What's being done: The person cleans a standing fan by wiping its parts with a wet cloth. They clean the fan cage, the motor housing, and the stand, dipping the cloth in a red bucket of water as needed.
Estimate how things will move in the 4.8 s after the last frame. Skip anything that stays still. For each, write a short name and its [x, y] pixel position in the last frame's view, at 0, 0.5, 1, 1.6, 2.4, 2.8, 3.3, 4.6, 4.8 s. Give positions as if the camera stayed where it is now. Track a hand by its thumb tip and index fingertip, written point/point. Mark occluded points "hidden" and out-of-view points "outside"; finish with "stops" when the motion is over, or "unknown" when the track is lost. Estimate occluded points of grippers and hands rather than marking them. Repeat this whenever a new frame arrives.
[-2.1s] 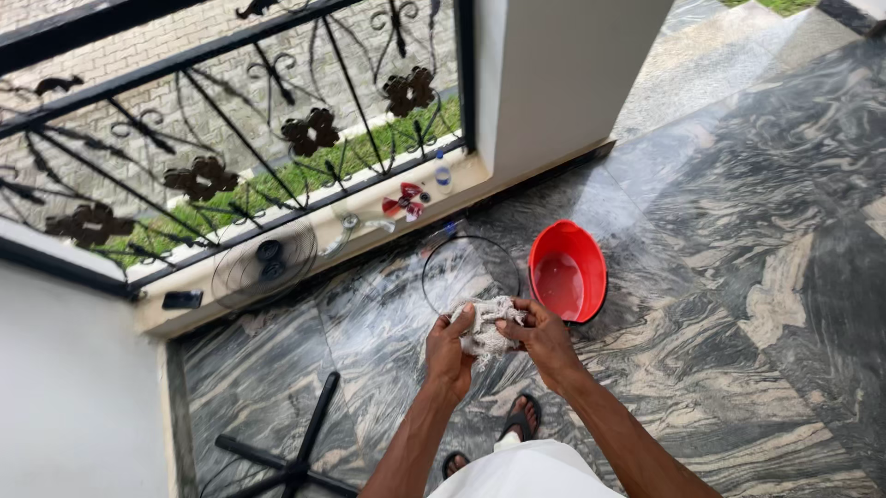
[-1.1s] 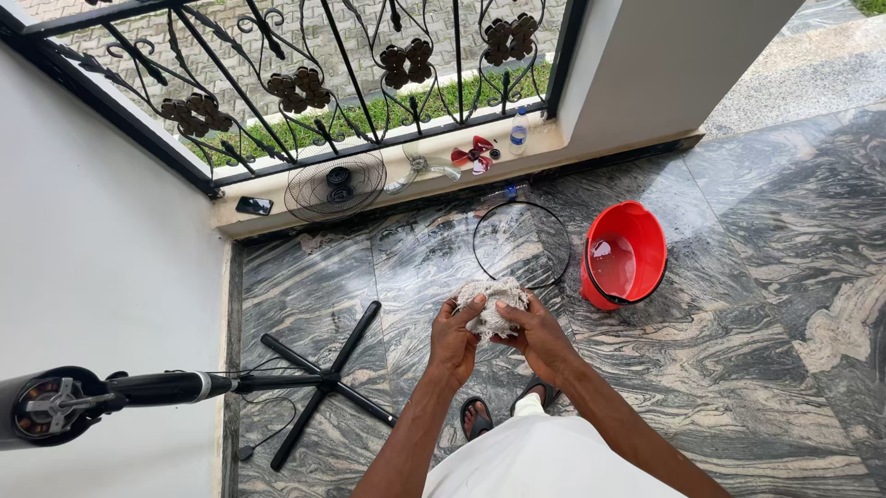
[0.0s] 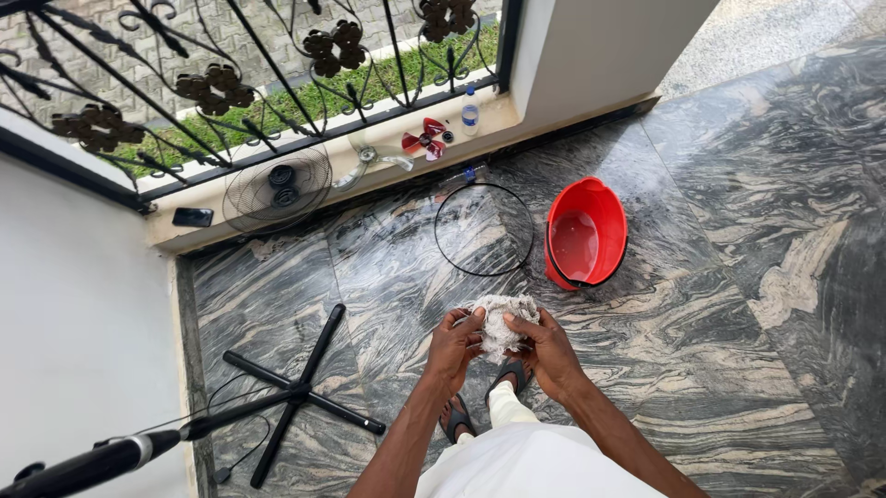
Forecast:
white cloth: [504, 324] [527, 295] [526, 268] [519, 271] [558, 236] [598, 158] [601, 134] [610, 215] [610, 212]
black fan cage ring: [485, 230] [485, 230] [485, 230] [479, 248] [522, 228] [535, 163] [581, 142] [598, 196] [598, 208]
left hand: [480, 312]/[474, 313] [502, 295]/[499, 297] [490, 286]/[485, 282] [488, 293]/[488, 285] [517, 253]/[516, 248] [522, 244]/[524, 235] [520, 236]/[527, 204] [585, 215]/[591, 217] [585, 207]/[590, 221]
right hand: [511, 318]/[514, 310] [532, 292]/[536, 278] [526, 264]/[535, 258] [520, 271]/[527, 264] [591, 237]/[574, 224] [653, 154]/[627, 136] [641, 135]/[650, 121] [603, 219]/[596, 217] [599, 217]/[593, 215]

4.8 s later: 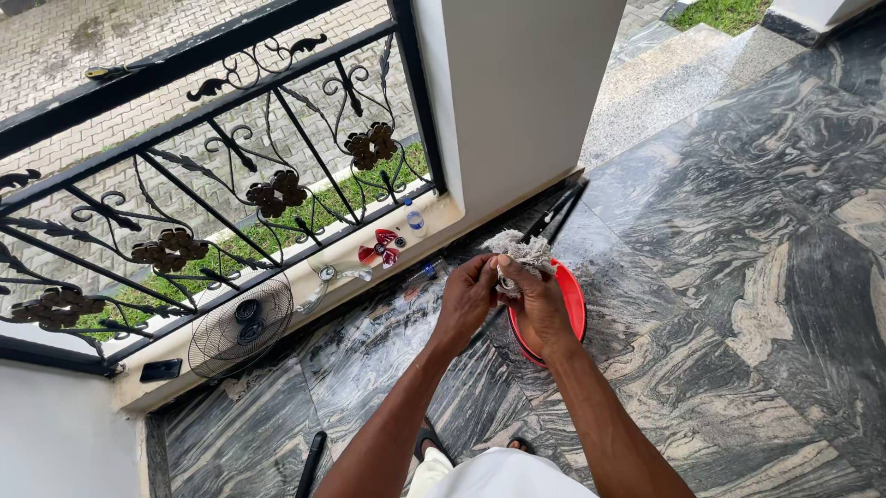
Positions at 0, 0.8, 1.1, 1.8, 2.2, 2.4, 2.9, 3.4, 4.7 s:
white cloth: [518, 257] [522, 201] [498, 233] [506, 229] [515, 232] [514, 232] [507, 237] [514, 211] [551, 194]
black fan cage ring: [526, 260] [515, 215] [514, 212] [509, 234] [587, 291] [596, 265] [507, 224] [502, 215] [533, 207]
left hand: [498, 258]/[509, 271] [481, 244]/[489, 259] [471, 238]/[482, 254] [481, 245]/[479, 231] [487, 244]/[482, 224] [484, 242]/[479, 229] [482, 249]/[494, 257] [482, 267]/[487, 271] [496, 230]/[490, 228]
right hand: [508, 263]/[506, 264] [523, 193]/[514, 194] [484, 243]/[480, 239] [525, 231]/[502, 233] [517, 238]/[511, 243] [515, 235]/[506, 240] [501, 240]/[496, 244] [508, 201]/[500, 202] [546, 178]/[537, 180]

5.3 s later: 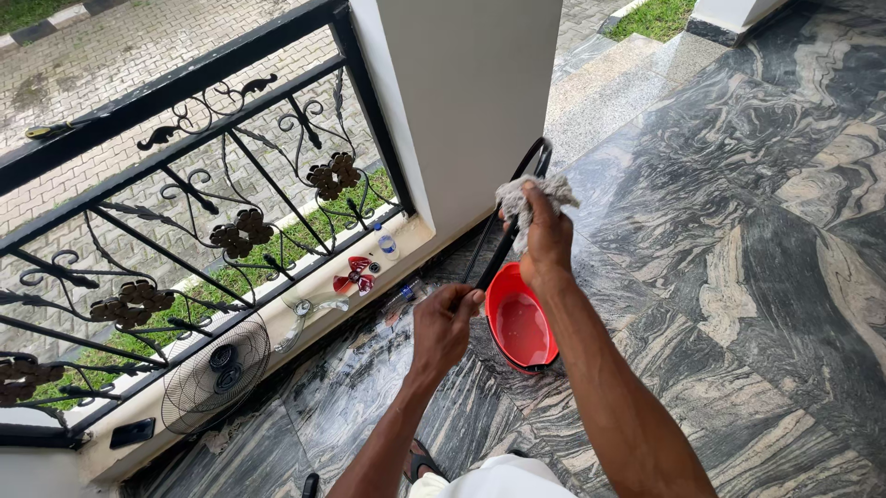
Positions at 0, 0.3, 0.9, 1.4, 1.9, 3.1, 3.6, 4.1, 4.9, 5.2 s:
white cloth: [534, 201] [539, 178] [542, 197] [546, 196] [532, 195] [534, 191] [541, 198] [536, 204] [535, 198] [530, 207]
black fan cage ring: [505, 225] [500, 229] [526, 219] [519, 222] [517, 214] [509, 221] [523, 220] [527, 214] [527, 213] [518, 211]
left hand: [479, 295]/[478, 297] [454, 332]/[457, 325] [492, 256]/[486, 245] [483, 298]/[478, 298] [446, 291]/[447, 273] [464, 323]/[461, 324] [436, 231]/[460, 264] [503, 257]/[497, 262] [503, 252]/[502, 238] [503, 268]/[497, 270]
right hand: [527, 188]/[516, 189] [535, 163]/[525, 169] [535, 185]/[525, 189] [538, 187]/[526, 191] [520, 186]/[512, 191] [524, 186]/[515, 190] [532, 190]/[522, 192] [528, 199]/[522, 199] [523, 193]/[518, 198] [521, 202]/[517, 203]

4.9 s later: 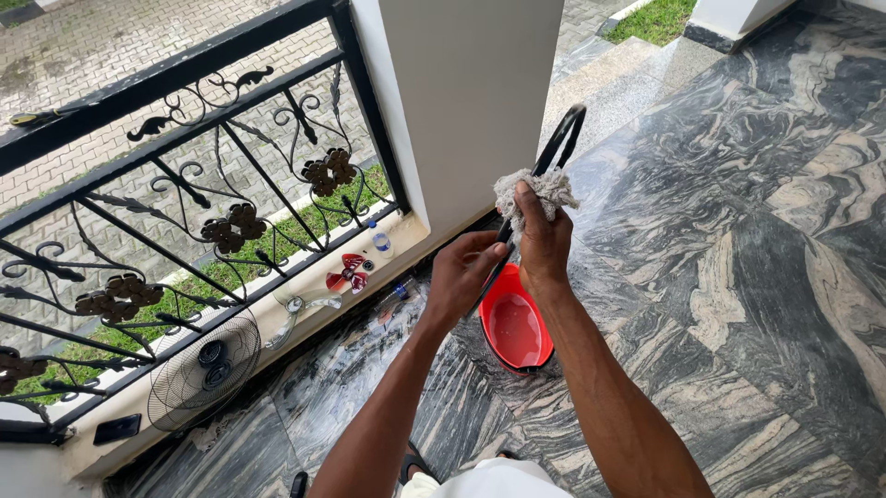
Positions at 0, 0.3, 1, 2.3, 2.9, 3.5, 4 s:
white cloth: [534, 195] [530, 204] [533, 208] [507, 224] [562, 239] [494, 250] [496, 252]
black fan cage ring: [526, 210] [517, 208] [521, 221] [517, 223] [459, 229] [450, 286] [473, 314]
left hand: [501, 248]/[501, 235] [502, 264]/[495, 267] [486, 295]/[476, 259] [442, 235]/[450, 222] [455, 206]/[474, 208] [474, 249]/[492, 248] [482, 255]/[498, 262]
right hand: [523, 190]/[517, 195] [521, 199]/[517, 200] [523, 205]/[518, 203] [492, 226]/[488, 234] [537, 239]/[540, 239] [486, 249]/[489, 228] [494, 259]/[494, 232]

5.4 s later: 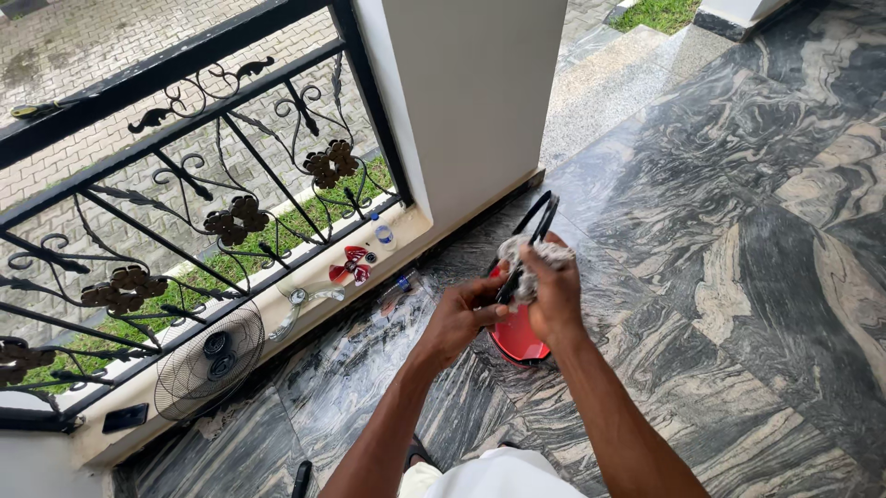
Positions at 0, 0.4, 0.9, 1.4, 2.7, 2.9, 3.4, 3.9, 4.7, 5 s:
white cloth: [532, 263] [588, 227] [536, 244] [560, 275] [541, 340] [531, 284] [514, 272] [502, 271] [510, 249] [528, 229]
black fan cage ring: [523, 263] [525, 260] [544, 274] [493, 243] [466, 256] [468, 261] [497, 280] [501, 260] [508, 257] [512, 241]
left hand: [506, 310]/[510, 280] [443, 359]/[457, 333] [503, 216]/[506, 202] [491, 203]/[515, 205] [452, 229]/[467, 229] [453, 231]/[468, 229] [510, 290]/[506, 237] [501, 299]/[463, 229] [483, 286]/[486, 288] [461, 306]/[460, 306]
right hand: [523, 251]/[531, 237] [585, 205]/[576, 203] [520, 241]/[531, 227] [562, 269]/[572, 240] [534, 352]/[532, 320] [537, 300]/[543, 256] [510, 264]/[522, 245] [508, 254]/[506, 253] [517, 235]/[514, 233] [538, 213]/[536, 212]

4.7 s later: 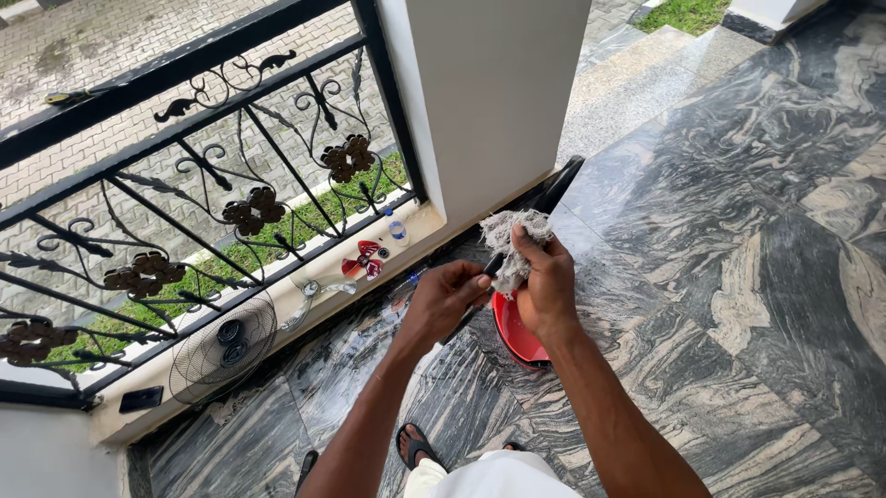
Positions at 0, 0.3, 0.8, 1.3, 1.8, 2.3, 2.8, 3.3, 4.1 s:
white cloth: [514, 242] [532, 222] [519, 226] [516, 242] [514, 231] [522, 227] [520, 224] [518, 228] [513, 269]
black fan cage ring: [512, 250] [516, 234] [518, 212] [529, 217] [533, 198] [536, 195] [560, 180] [538, 203] [519, 215]
left hand: [487, 280]/[490, 282] [466, 299]/[465, 300] [458, 322]/[454, 283] [481, 292]/[474, 288] [470, 306]/[469, 278] [474, 314]/[467, 311] [494, 257]/[496, 249] [488, 303]/[481, 298] [518, 226]/[515, 208]
right hand: [521, 228]/[518, 226] [542, 206]/[540, 205] [522, 218]/[523, 215] [514, 236]/[518, 229] [514, 230]/[515, 224] [519, 225]/[523, 220] [516, 224]/[521, 218] [514, 225]/[519, 220] [499, 276]/[501, 263]

